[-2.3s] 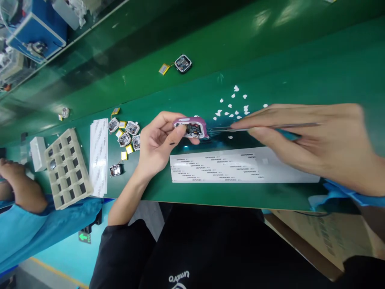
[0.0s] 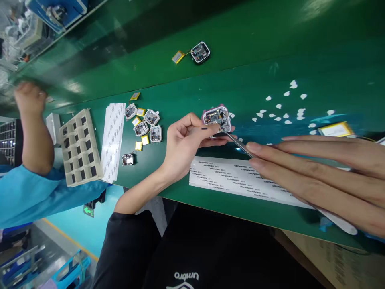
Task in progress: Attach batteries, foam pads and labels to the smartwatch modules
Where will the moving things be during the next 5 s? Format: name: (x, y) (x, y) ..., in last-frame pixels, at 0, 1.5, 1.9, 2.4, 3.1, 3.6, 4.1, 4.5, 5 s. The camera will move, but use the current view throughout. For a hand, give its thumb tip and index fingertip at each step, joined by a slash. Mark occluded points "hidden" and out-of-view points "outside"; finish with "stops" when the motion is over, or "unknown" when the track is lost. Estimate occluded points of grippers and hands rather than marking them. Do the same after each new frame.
metal tweezers: (283, 183) hidden hidden (319, 132) (343, 128) (323, 144) (338, 125) (351, 107) (247, 143)
purple smartwatch module with battery: (217, 120) (219, 119) (226, 122) (113, 59) (78, 75) stops
black smartwatch module with battery: (200, 53) (200, 53) (200, 53) (200, 53) (165, 112) (182, 118) stops
left hand: (273, 124)/(255, 132) (286, 116)/(260, 121) (292, 120)/(265, 124) (218, 61)/(204, 63) (250, 111)/(256, 91) (313, 131)/(303, 139) (250, 104)/(242, 118) (252, 37)/(240, 60) (233, 64)/(245, 65)

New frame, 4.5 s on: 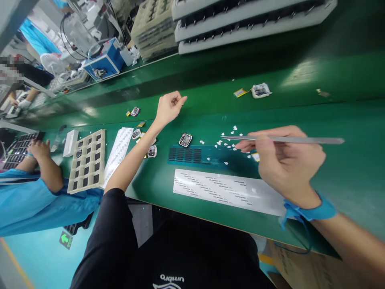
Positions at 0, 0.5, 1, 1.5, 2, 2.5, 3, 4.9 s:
metal tweezers: (282, 140) (231, 156) (211, 153) (236, 166) (258, 181) (265, 176) (271, 171) hidden
white smartwatch module with battery: (260, 91) (260, 91) (260, 91) (203, 122) (225, 164) (232, 166) (230, 167) (236, 175)
left hand: (240, 97)/(233, 107) (229, 108)/(236, 110) (292, 90)/(294, 86) (284, 103)/(279, 102) (273, 160)/(284, 154) (271, 160)/(284, 158) (280, 163)/(283, 162) (289, 191)/(289, 184)
right hand: (306, 137)/(299, 140) (280, 155)/(278, 153) (274, 157)/(270, 150) (308, 155)/(294, 151) (285, 163)/(279, 149) unknown

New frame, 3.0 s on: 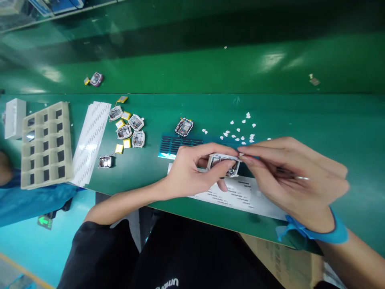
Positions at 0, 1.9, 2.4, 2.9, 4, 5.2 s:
metal tweezers: (277, 171) hidden (332, 187) (346, 189) (315, 177) (317, 179)
white smartwatch module with battery: (224, 165) (242, 179) (244, 189) (247, 189) (257, 171) (258, 173)
left hand: (290, 163)/(294, 162) (298, 198)/(298, 189) (296, 209)/(296, 198) (298, 210)/(303, 202) (298, 193)/(315, 173) (292, 186)/(313, 178)

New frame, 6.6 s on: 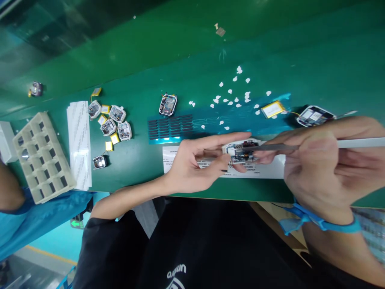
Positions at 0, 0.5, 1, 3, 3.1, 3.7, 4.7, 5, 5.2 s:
metal tweezers: (313, 146) (315, 151) (302, 126) (260, 162) (271, 146) (265, 144) (263, 165) (263, 172) (262, 177)
white smartwatch module with battery: (241, 153) (237, 153) (153, 128) (165, 122) (169, 126) (205, 154) hidden (145, 127) (164, 125)
left hand: (294, 156)/(310, 140) (290, 151)/(302, 141) (230, 118)/(236, 111) (238, 105)/(220, 123) (242, 109)/(222, 125) (258, 146)/(253, 148) (198, 94)/(206, 101) (231, 99)/(236, 113) (238, 106)/(232, 114)
right hand: (357, 133)/(334, 160) (347, 135)/(320, 153) (321, 129)/(300, 121) (292, 148)/(271, 132) (292, 141)/(274, 127) (289, 141)/(264, 134) unknown

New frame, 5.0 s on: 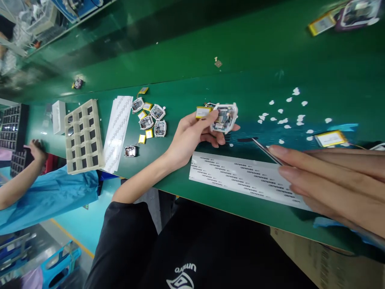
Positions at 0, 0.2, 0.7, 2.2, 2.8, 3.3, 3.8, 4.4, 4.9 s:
metal tweezers: (300, 184) (299, 189) (282, 186) (304, 177) (254, 174) (253, 149) (289, 148) (280, 166) (304, 156)
white smartwatch module with battery: (224, 117) (233, 119) (240, 123) (234, 121) (120, 52) (111, 46) stops
purple smartwatch module with battery: (359, 14) (359, 14) (359, 14) (359, 14) (359, 14) (232, 28) (258, 136) (242, 137) (245, 136)
left hand: (278, 107)/(279, 122) (283, 115)/(275, 121) (287, 123)/(272, 131) (293, 124)/(271, 126) (223, 68)/(214, 61) (333, 40)/(335, 29) (336, 121)/(318, 118) (311, 126)/(330, 121) (308, 126)/(318, 124)

